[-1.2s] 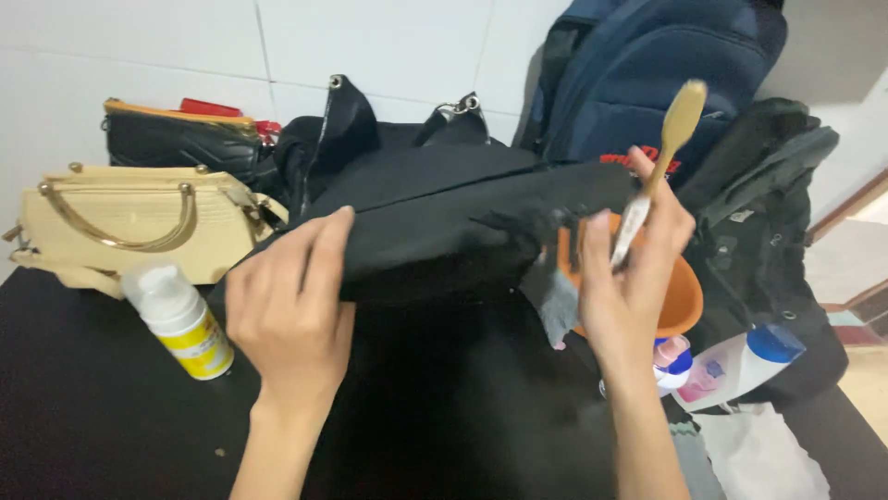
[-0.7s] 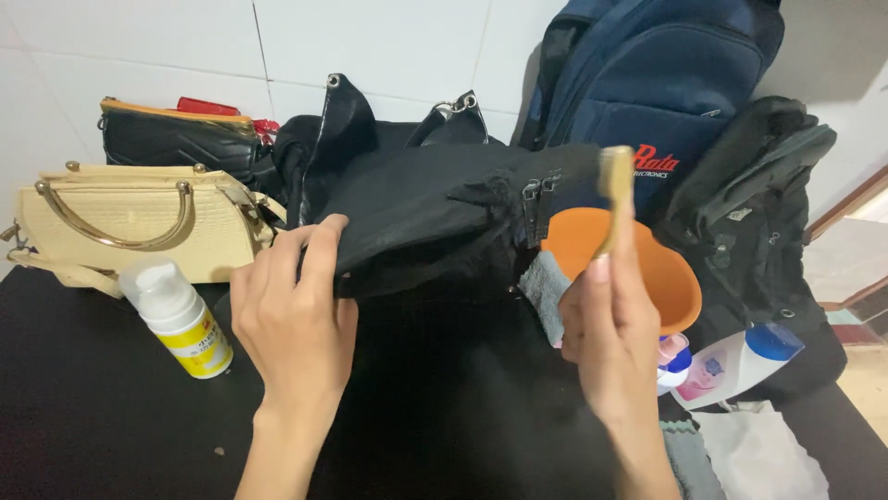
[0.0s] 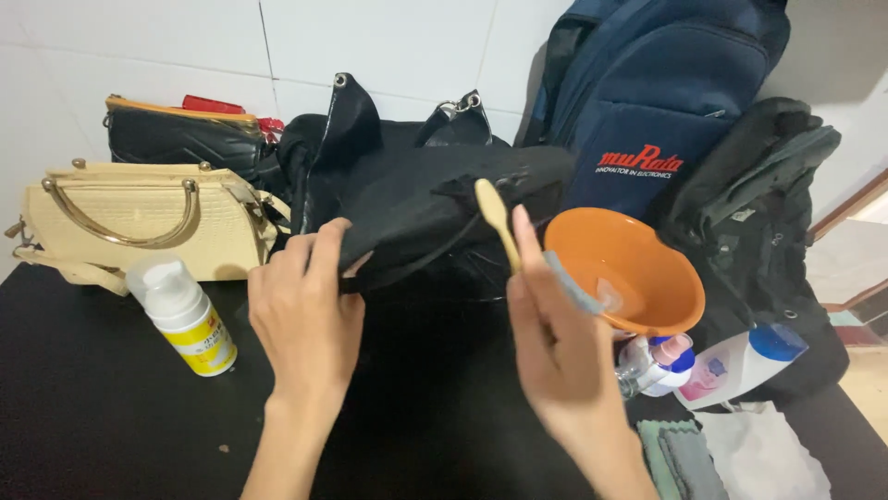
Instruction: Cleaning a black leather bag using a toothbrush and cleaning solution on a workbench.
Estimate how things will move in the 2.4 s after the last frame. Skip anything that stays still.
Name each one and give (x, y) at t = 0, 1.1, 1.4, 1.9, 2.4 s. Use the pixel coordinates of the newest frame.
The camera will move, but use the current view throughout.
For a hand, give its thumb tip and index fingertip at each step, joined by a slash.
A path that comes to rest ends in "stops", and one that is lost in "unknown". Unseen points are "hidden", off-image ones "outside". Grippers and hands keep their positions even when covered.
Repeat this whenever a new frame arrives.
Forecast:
black fabric pouch: (437, 211) (448, 214) (375, 204) (390, 185) (439, 230)
beige toothbrush: (511, 250) (516, 258) (595, 230) (412, 261) (413, 259)
left hand: (323, 295)/(341, 225) (392, 293)/(417, 242) (299, 240)/(262, 215) (284, 232)/(265, 206) (329, 252)/(359, 211)
right hand: (521, 281)/(520, 211) (524, 286)/(519, 241) (591, 238)/(581, 214) (444, 318)/(430, 292) (447, 332)/(424, 259)

